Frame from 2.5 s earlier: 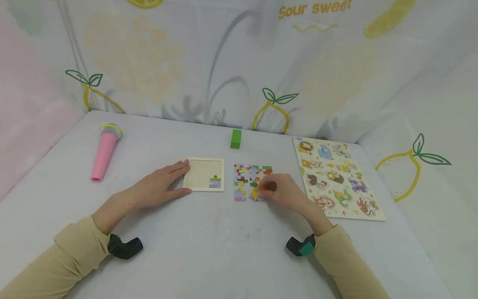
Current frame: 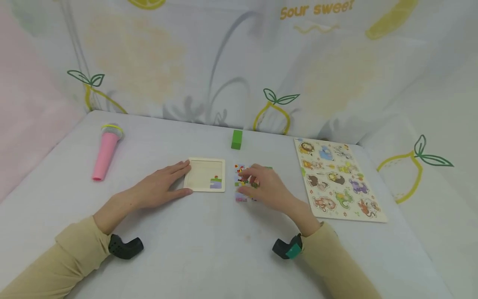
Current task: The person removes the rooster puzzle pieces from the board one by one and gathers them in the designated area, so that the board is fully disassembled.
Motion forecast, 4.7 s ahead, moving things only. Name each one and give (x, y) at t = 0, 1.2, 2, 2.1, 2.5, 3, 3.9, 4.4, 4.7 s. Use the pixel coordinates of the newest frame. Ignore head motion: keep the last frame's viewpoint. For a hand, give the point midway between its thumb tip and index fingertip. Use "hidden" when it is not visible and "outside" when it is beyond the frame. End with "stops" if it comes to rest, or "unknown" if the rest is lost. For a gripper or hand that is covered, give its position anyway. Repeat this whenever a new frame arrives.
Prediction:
green and purple corner puzzle piece: (216, 184) (216, 184) (215, 183) (215, 182) (215, 182) (216, 182) (262, 182) (275, 197) (273, 198)
right hand: (235, 184) (207, 184) (207, 185) (207, 185) (207, 185) (208, 185) (257, 183) (272, 193) (270, 194)

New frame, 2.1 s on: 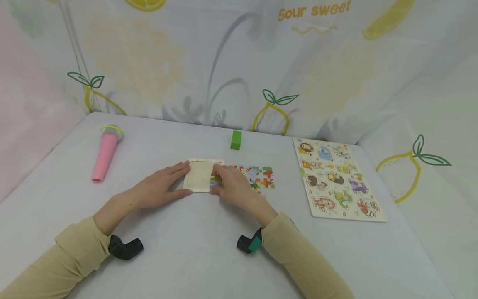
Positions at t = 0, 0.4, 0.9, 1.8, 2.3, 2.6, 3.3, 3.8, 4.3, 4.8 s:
green and purple corner puzzle piece: (214, 183) (215, 183) (215, 182) (261, 182) (274, 197) stops
right hand: (207, 185) (206, 185) (207, 186) (256, 184) (271, 193) (269, 194) (269, 193) (271, 191) (271, 199) (270, 199)

